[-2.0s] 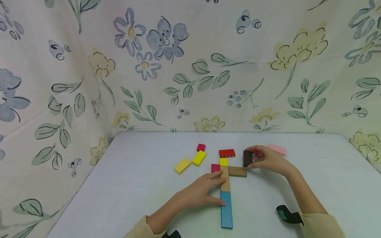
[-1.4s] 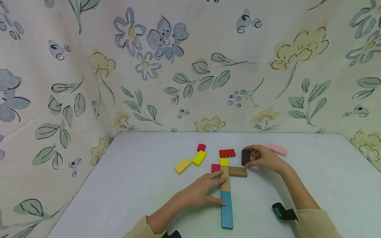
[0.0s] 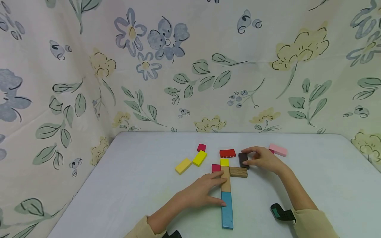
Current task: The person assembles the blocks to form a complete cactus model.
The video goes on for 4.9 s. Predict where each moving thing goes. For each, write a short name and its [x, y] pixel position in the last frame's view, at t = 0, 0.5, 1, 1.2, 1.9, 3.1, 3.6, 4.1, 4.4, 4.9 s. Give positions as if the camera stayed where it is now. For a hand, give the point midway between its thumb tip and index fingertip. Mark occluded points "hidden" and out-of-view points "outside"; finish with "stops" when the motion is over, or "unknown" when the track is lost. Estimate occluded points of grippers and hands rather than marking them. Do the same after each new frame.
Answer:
magenta rectangular block: [271, 151] [271, 151] [271, 151] [269, 152] [262, 152] [263, 159] [263, 160] [261, 157] [258, 154] [256, 152]
right hand: [243, 159] [243, 160] [243, 160] [245, 159] [259, 151] [263, 154] [264, 159] [263, 157] [262, 154] [260, 152]

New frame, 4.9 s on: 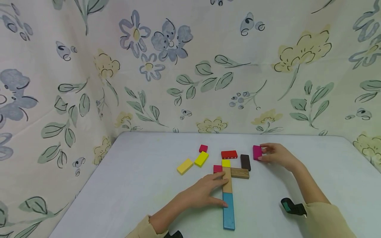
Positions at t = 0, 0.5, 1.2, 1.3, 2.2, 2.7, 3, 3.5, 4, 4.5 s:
magenta rectangular block: [258, 153] [254, 150] [247, 148] [246, 148] [244, 147] stops
right hand: [261, 153] [257, 151] [250, 148] stops

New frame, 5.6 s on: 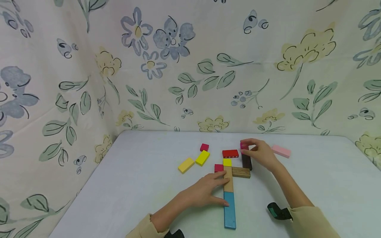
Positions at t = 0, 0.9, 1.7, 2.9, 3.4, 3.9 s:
right hand: [241, 148] [231, 153] [228, 149] stops

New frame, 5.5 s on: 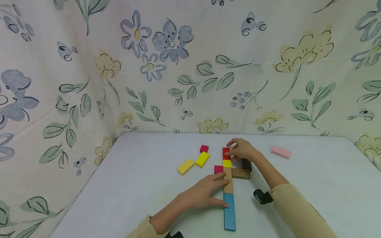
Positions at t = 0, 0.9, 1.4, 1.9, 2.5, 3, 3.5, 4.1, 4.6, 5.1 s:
right hand: [226, 152] [230, 145] [235, 143] [242, 142] [252, 139] [265, 137] [279, 139] [282, 148] [280, 154] [279, 154]

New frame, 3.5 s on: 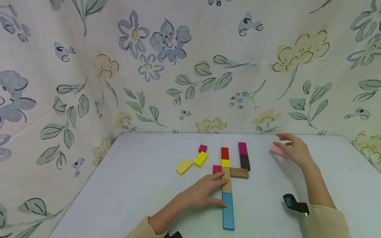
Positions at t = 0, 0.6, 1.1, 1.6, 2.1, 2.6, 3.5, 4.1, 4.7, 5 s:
light pink rectangular block: [278, 151] [277, 152] [275, 154] [274, 153] [274, 154] [272, 153] [262, 145] [252, 144] [241, 143] [235, 143]
right hand: [277, 139] [280, 147] [278, 153] [277, 154] [276, 153] [273, 153] [262, 145] [252, 145] [241, 143] [234, 143]

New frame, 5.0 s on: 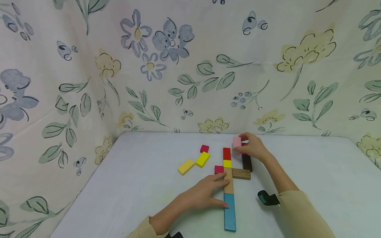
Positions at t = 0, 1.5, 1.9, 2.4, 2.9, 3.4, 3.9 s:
light pink rectangular block: [237, 143] [227, 140] stops
right hand: [236, 143] [225, 141] [226, 141] [225, 140] [225, 141] [225, 141] [230, 140]

